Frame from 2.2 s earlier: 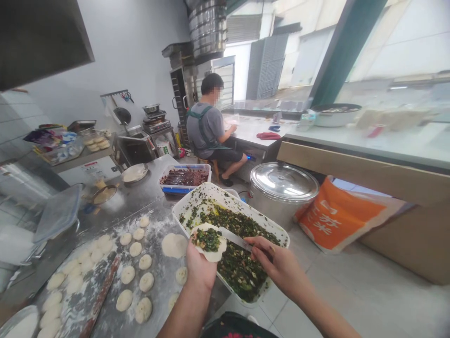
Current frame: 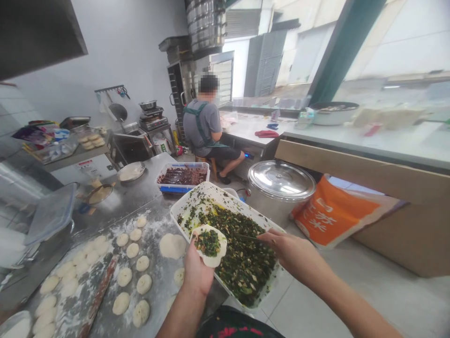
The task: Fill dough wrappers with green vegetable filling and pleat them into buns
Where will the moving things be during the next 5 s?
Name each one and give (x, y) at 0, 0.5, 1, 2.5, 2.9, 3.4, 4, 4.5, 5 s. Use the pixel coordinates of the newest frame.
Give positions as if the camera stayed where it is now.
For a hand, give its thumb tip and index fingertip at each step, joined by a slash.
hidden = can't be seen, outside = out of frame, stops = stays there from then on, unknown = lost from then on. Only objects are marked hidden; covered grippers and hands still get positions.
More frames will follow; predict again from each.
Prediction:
dough wrapper with green filling (bun): (210, 244) (211, 246) (225, 255) (234, 272) (230, 263) (224, 256) (230, 260) (224, 249) (228, 245)
left hand: (199, 232)/(205, 226) (203, 235)/(203, 225) (218, 239)/(224, 234) (234, 266)/(234, 251) (228, 251)/(230, 243) (221, 243)/(231, 245) (235, 258)/(235, 244) (228, 246)/(233, 235) (234, 250)/(232, 231)
right hand: (278, 246)/(259, 242) (270, 239)/(259, 239) (257, 245)/(250, 244) (230, 253)/(225, 249) (231, 243)/(230, 246) (228, 239)/(230, 240) (236, 246)/(227, 243) (229, 235)/(230, 235) (234, 236)/(233, 238)

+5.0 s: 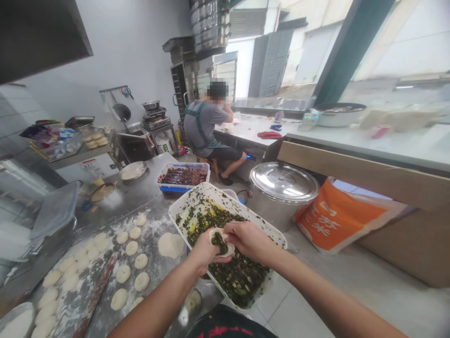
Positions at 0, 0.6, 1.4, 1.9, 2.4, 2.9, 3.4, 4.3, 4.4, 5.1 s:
left hand: (228, 250)/(227, 231) (224, 246)/(230, 236) (222, 241)/(224, 233) (225, 242)/(226, 230) (226, 244)/(229, 235) unknown

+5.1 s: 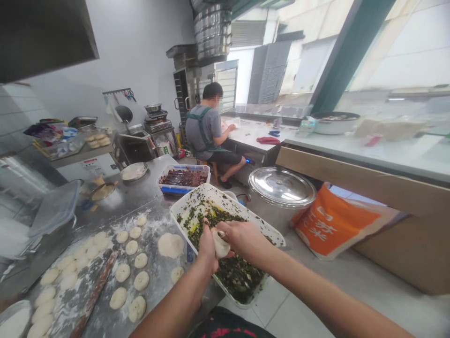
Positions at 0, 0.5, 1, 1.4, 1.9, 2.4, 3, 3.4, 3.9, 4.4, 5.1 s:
right hand: (228, 239)/(227, 237) (227, 245)/(227, 242) (228, 238)/(227, 239) (227, 237)/(228, 241) (231, 236)/(225, 233) (231, 241)/(233, 246) (227, 233)/(226, 237) (242, 229)/(242, 232) (225, 237)/(221, 238) (223, 237)/(218, 240) (226, 237)/(224, 241)

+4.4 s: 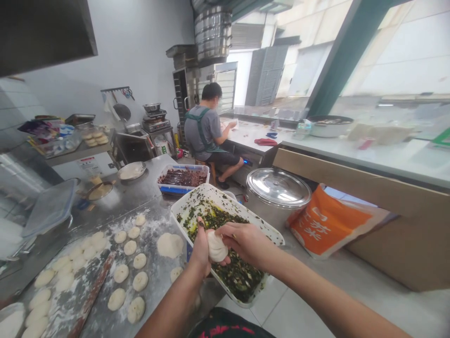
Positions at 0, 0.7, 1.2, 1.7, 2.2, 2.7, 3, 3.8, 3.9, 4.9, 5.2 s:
dough wrapper with green filling (bun): (217, 246) (220, 247) (221, 247) (219, 249) (218, 249) (213, 250) (214, 251) (201, 259) (198, 260) (161, 266) (154, 266)
left hand: (201, 220)/(224, 232) (205, 224)/(228, 237) (203, 222)/(225, 234) (208, 223)/(227, 238) (202, 224)/(224, 237) (196, 224)/(221, 238) (196, 227)/(216, 238) (183, 232)/(203, 251) (180, 232)/(202, 253) (140, 247)/(157, 254) (132, 248)/(150, 255)
right hand: (226, 236)/(222, 240) (229, 237)/(228, 240) (229, 239)/(228, 244) (224, 243)/(229, 248) (219, 238)/(218, 243) (217, 240)/(217, 245) (217, 242)/(216, 246) (196, 248)/(197, 253) (191, 249)/(191, 254) (150, 255)/(150, 259) (143, 256)/(144, 259)

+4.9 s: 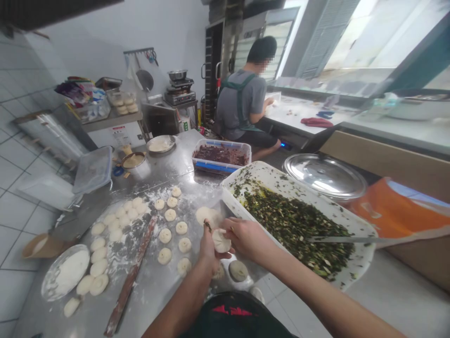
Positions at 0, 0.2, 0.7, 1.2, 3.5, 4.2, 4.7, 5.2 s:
dough wrapper with green filling (bun): (221, 240) (213, 240) (207, 240) (191, 227) (187, 215) stops
flat metal filling spatula: (355, 239) (355, 239) (355, 239) (355, 239) (355, 239) (326, 246) (310, 237) (282, 217)
round flat dough wrapper: (207, 216) (207, 216) (207, 216) (207, 216) hidden (246, 209) (252, 204) (255, 203)
left hand: (206, 220)/(224, 230) (197, 220)/(215, 229) (190, 222)/(206, 231) (169, 227)/(184, 225) unknown
right hand: (228, 231)/(227, 235) (217, 231)/(218, 234) (204, 225)/(206, 230) (189, 230)/(182, 217) (293, 271)/(275, 266) (407, 252)/(383, 254) (377, 242)/(366, 246) (378, 236)/(354, 227)

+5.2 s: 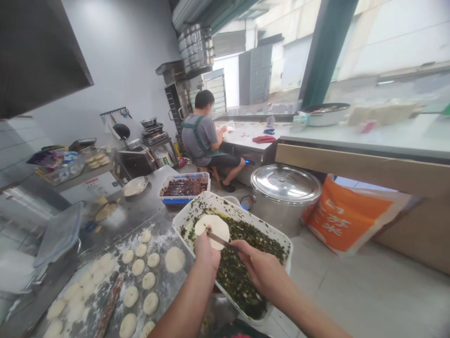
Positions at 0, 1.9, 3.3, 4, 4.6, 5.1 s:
flat metal filling spatula: (224, 242) (258, 277) (246, 274) (247, 252) (246, 264) (253, 277)
round flat dough wrapper: (212, 231) (193, 246) (197, 244) (201, 245) (197, 243) (196, 242)
left hand: (211, 225)/(210, 219) (192, 243)/(190, 233) (189, 233)/(194, 229) (194, 234)/(201, 230) (190, 232)/(194, 228) (188, 231)/(194, 227)
right hand: (245, 251)/(235, 246) (250, 272)/(241, 276) (244, 270)/(235, 271) (242, 248)/(232, 245) (253, 262)/(244, 263) (242, 268)/(239, 273)

